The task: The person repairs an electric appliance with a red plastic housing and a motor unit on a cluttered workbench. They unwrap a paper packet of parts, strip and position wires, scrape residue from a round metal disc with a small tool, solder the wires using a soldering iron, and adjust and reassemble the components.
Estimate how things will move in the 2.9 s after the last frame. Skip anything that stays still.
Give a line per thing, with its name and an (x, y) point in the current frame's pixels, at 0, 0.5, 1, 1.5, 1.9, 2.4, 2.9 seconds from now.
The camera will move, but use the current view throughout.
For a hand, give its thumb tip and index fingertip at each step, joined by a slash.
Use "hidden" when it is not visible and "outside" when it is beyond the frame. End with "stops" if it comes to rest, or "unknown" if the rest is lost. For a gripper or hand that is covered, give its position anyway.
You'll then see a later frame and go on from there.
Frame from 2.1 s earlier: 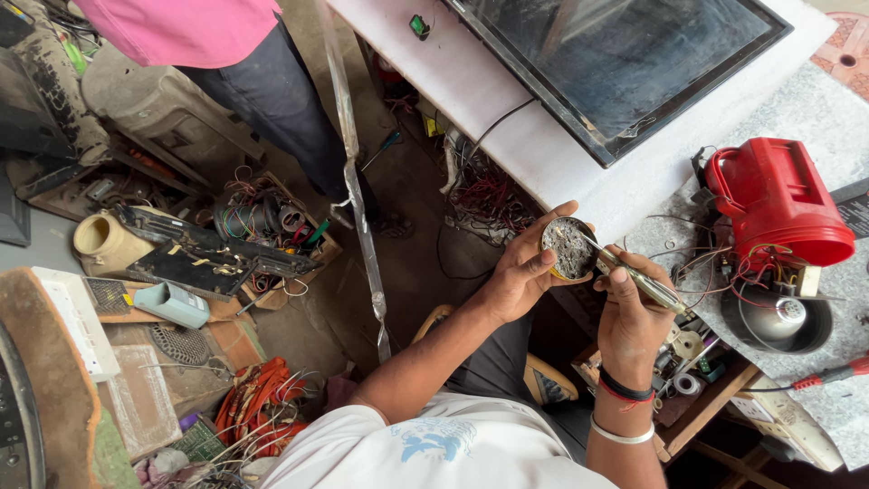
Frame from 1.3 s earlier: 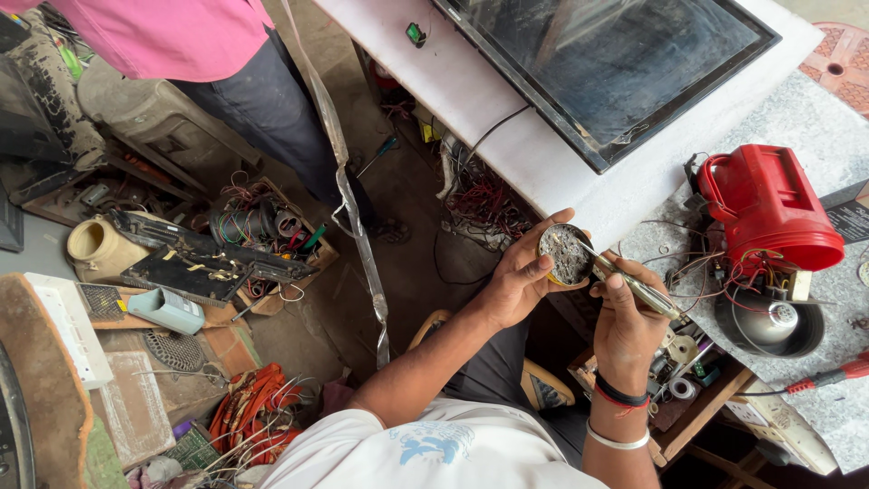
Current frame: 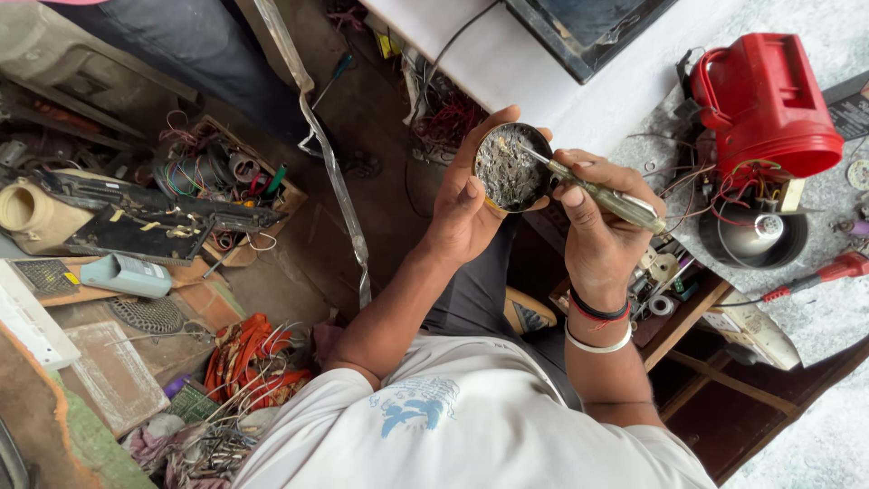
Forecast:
round metal flux tin: (513, 167) (520, 176) (531, 181) (532, 181) (533, 182) (534, 183) (567, 198)
translucent yellowish tester screwdriver: (597, 192) (600, 200) (586, 225) (578, 223) (579, 220) (596, 217) (714, 261)
left hand: (472, 183)/(511, 109) (477, 193)/(518, 119) (482, 195)/(535, 130) (486, 195)/(534, 131) (489, 193)/(534, 133) (487, 191)/(538, 132) (535, 194)/(579, 152)
right hand: (568, 190)/(583, 171) (564, 201)/(584, 185) (535, 223)/(554, 206) (529, 216)/(545, 195) (534, 216)/(551, 194) (557, 218)/(578, 195) (690, 249)/(713, 225)

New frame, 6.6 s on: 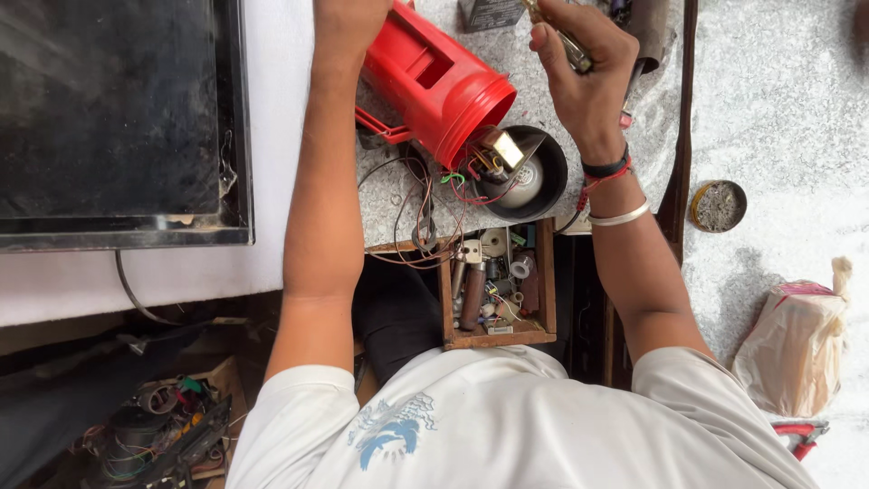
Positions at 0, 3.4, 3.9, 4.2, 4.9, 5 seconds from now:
round metal flux tin: (717, 206) (717, 206) (717, 206) (694, 192) stops
translucent yellowish tester screwdriver: (559, 37) (679, 144) (769, 240) (727, 229) (721, 219) (725, 218)
right hand: (534, 33)/(542, 9) (671, 144)/(677, 141) (756, 222)/(769, 213) (726, 215)/(728, 211) stops

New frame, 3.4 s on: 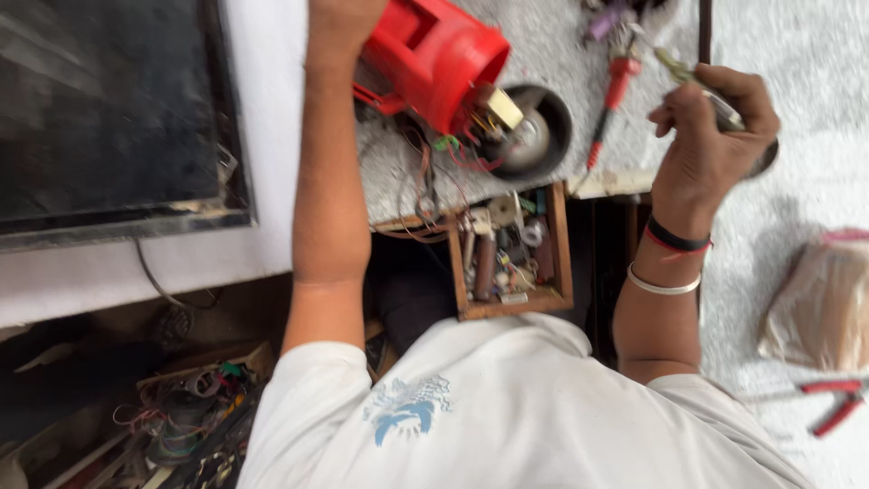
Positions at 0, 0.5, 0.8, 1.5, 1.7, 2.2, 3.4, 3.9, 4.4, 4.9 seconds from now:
round metal flux tin: (763, 158) (763, 158) (718, 141) (714, 137) (715, 137) (717, 137) (746, 152) stops
translucent yellowish tester screwdriver: (695, 86) (820, 192) (780, 186) (776, 176) (780, 174) (771, 172) hidden outside outside (812, 98)
right hand: (686, 86)/(694, 83) (791, 167)/(806, 156) (756, 162)/(759, 158) (749, 153)/(752, 150) (753, 157)/(755, 153) (747, 155)/(751, 149) unknown

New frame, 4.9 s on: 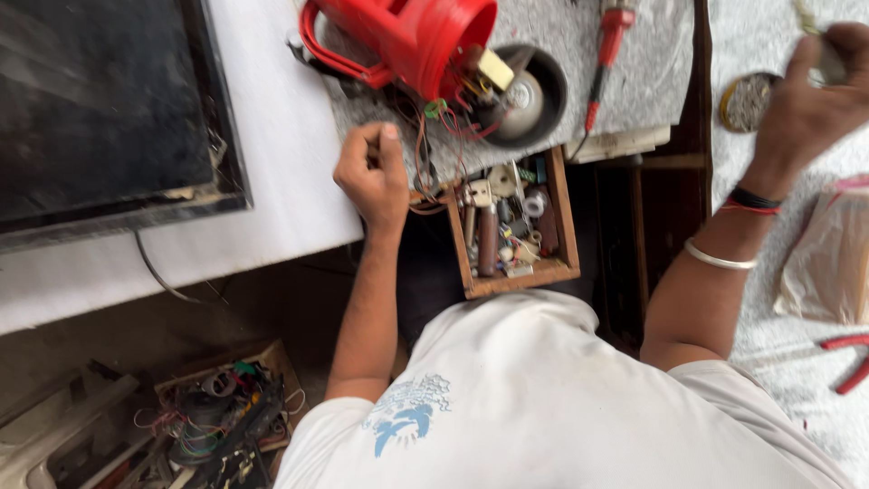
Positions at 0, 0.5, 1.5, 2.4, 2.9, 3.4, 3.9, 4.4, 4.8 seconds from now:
translucent yellowish tester screwdriver: (817, 38) (817, 106) hidden (797, 102) stops
red-handled soldering iron: (615, 27) (615, 27) (758, 79) (558, 95) (554, 97) (543, 106) (558, 98) (690, 38) (642, 121)
small solder wire spool: hidden hidden hidden (493, 115) (500, 134) (486, 130) (482, 136) (408, 143) (388, 177)
left hand: (389, 127)/(389, 136) (421, 168)/(420, 171) (535, 196)/(531, 179) (510, 136)/(477, 101) (532, 143)/(525, 122) (510, 111)/(513, 117) (508, 116)/(509, 119) (434, 117)/(441, 117) (418, 136)/(411, 123)
right hand: (818, 45)/(826, 30) (865, 63)/(845, 95) (765, 109)/(736, 88) (522, 124)/(557, 111) (532, 124)/(562, 111) (521, 136)/(543, 117) (535, 118)/(559, 106) (716, 75)/(695, 50) (683, 119)/(677, 112)

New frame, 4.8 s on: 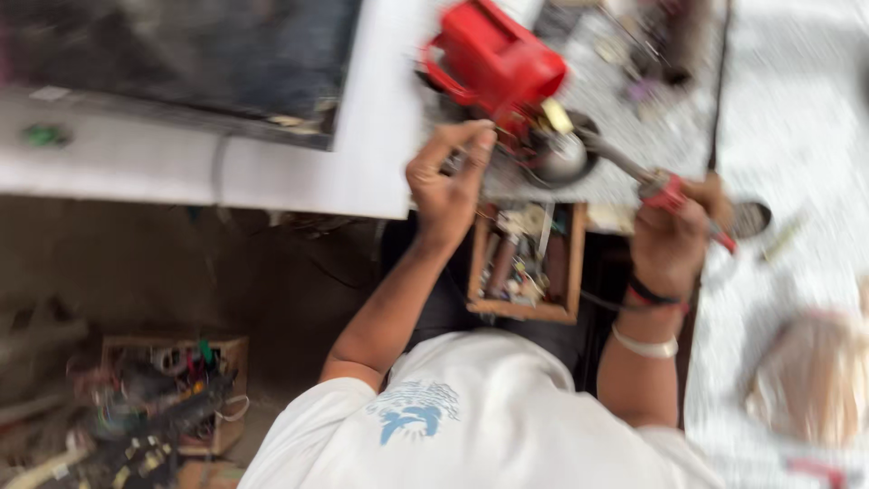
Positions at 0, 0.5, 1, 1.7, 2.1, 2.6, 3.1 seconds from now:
red-handled soldering iron: (660, 190) (654, 210) (688, 228) (772, 284) (675, 232) (674, 222) (694, 234)
small solder wire spool: (452, 162) (488, 174) (524, 163) (566, 181) (586, 189) stops
grey speckled bench cover sheet: (604, 98) (604, 98) (604, 98) (645, 158) (632, 132) (633, 125) (643, 128)
left hand: (488, 136)/(486, 125) (538, 162)/(537, 159) (571, 155)/(564, 159) (627, 236)/(612, 230) (624, 189)/(613, 188) (625, 179)/(615, 180) (630, 179)/(621, 179)
right hand: (691, 203)/(687, 201) (675, 229)/(672, 207) (729, 249)/(695, 243) (796, 316)/(780, 303) (663, 247)/(680, 229) (658, 231)/(670, 212) (713, 250)/(713, 243)

